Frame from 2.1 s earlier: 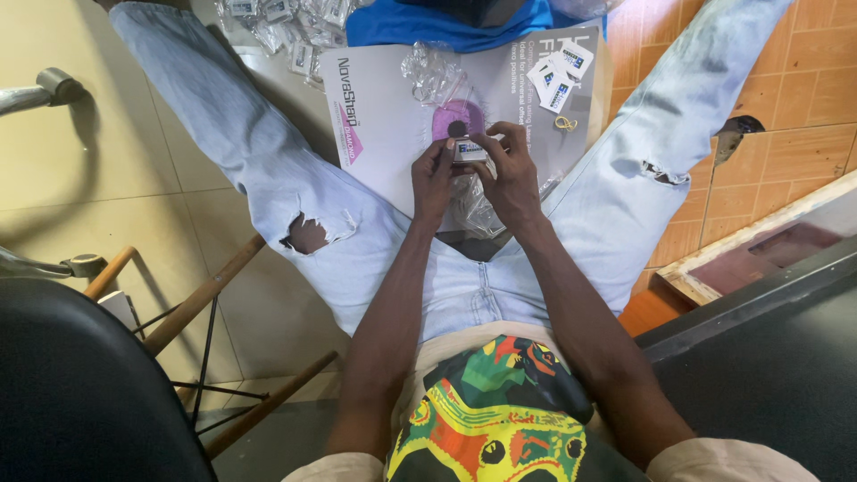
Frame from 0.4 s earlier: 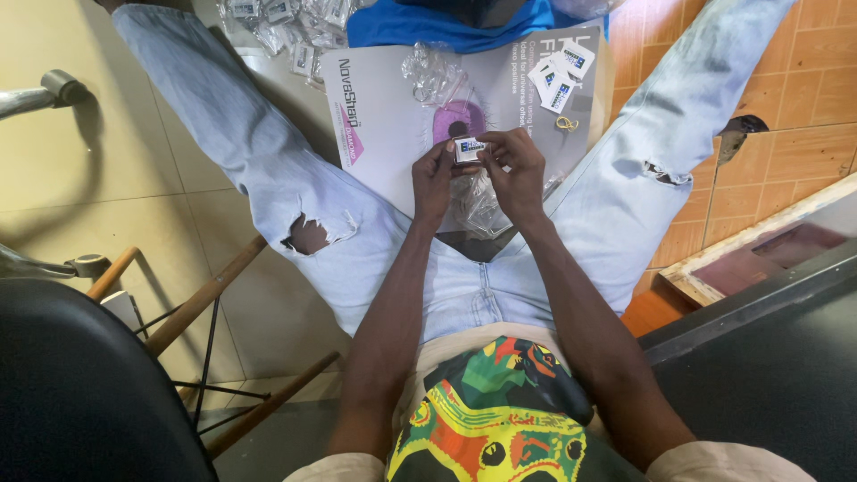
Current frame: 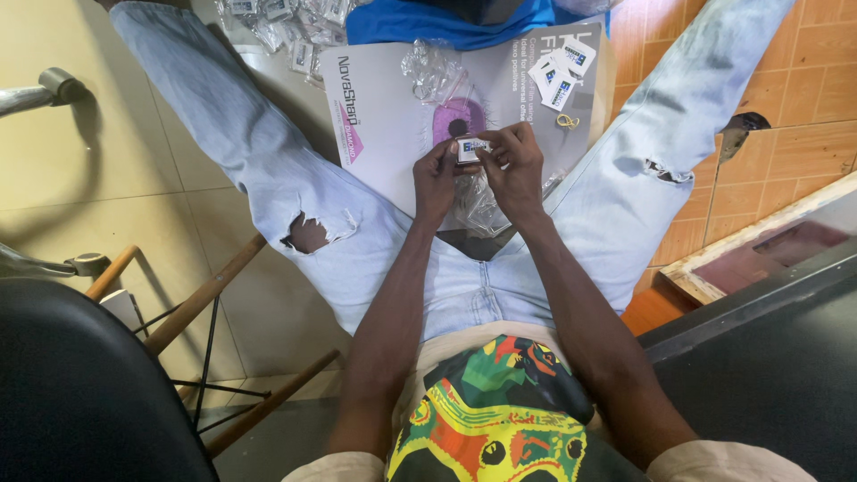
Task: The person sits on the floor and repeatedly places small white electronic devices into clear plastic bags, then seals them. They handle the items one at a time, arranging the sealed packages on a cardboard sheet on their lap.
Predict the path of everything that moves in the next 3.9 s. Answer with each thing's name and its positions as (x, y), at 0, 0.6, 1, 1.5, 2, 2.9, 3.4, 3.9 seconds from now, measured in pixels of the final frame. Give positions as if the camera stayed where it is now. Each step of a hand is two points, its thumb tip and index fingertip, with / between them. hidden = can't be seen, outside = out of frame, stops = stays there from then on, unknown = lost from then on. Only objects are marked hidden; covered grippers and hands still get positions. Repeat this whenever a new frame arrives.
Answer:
left hand: (458, 142)/(468, 135) (464, 145)/(467, 135) (465, 147)/(466, 137) (461, 148)/(464, 140) (457, 146)/(461, 149) (462, 148)/(460, 157) (455, 143)/(466, 140) (466, 148)/(466, 141)
right hand: (481, 149)/(480, 135) (478, 149)/(478, 139) (479, 150)/(487, 144) (480, 145)/(484, 140) (473, 145)/(476, 147) (470, 149)/(481, 160) (498, 140)/(501, 129) (503, 136)/(509, 127)

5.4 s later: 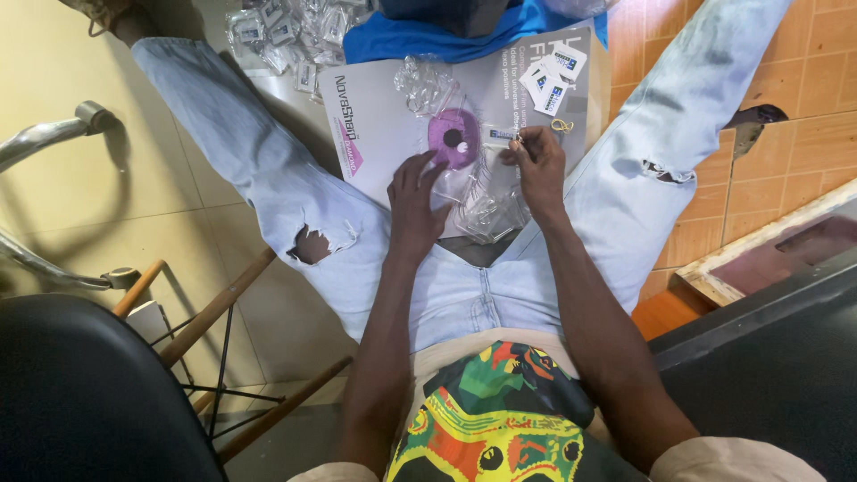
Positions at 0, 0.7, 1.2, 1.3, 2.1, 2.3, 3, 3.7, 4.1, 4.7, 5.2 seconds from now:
clear keychain with white logo insert: (498, 135) (496, 133) (495, 134) (495, 134) (495, 136) (496, 138) (484, 149) (484, 147) (478, 159) (470, 166) hidden
left hand: (450, 206)/(446, 162) (458, 211)/(472, 163) (468, 194)/(464, 161) (469, 190)/(462, 157) (471, 203)/(455, 167) (465, 194)/(453, 164) (459, 177)/(447, 149) (452, 176)/(444, 166) (448, 175)/(445, 173) (456, 177)/(456, 178) (473, 188)/(461, 160)
right hand: (511, 142)/(515, 136) (508, 138)/(515, 135) (506, 138)/(513, 135) (506, 138)/(513, 136) (507, 139)/(514, 134) (506, 141)/(513, 134) (494, 153)/(499, 151) (494, 155)/(499, 151) (486, 161)/(492, 157) (477, 169)/(468, 167) (465, 175)/(474, 170)

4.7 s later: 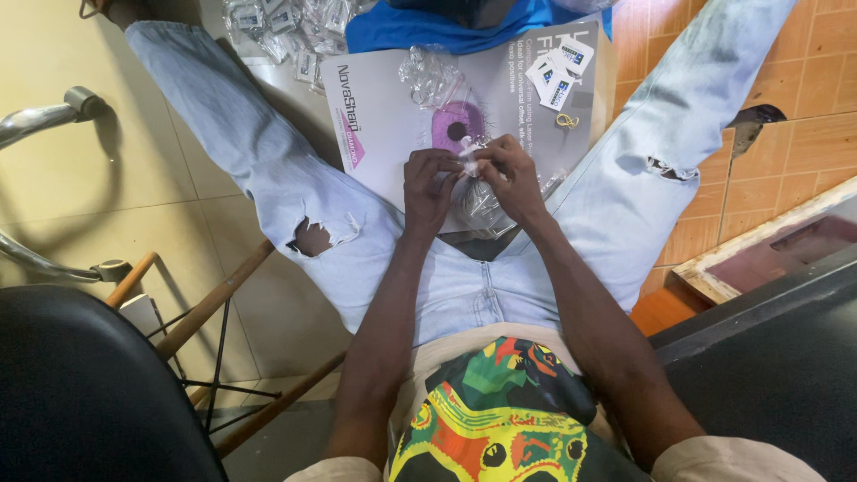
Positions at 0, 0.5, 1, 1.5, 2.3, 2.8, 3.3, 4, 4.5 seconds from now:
clear keychain with white logo insert: (474, 157) hidden hidden hidden hidden (466, 158) (473, 160) (462, 164) (453, 170)
small clear plastic bag: (465, 170) (461, 177) (464, 167) (465, 177) (466, 183) (449, 179) (445, 178) (444, 179) (437, 177)
left hand: (461, 168)/(461, 169) (477, 180)/(466, 150) (469, 175)/(464, 143) (479, 190)/(476, 150) (476, 187)/(469, 165) (473, 175)/(446, 164) (475, 177)/(443, 164) (474, 177)/(441, 164) (455, 169)/(433, 162)
right hand: (481, 161)/(472, 159) (469, 166)/(478, 162) (475, 159)/(479, 170) (470, 175)/(481, 170) (466, 184)/(479, 178) (468, 166)/(473, 169) (489, 157)/(500, 131) (478, 162)/(484, 152) (466, 168)/(474, 160)

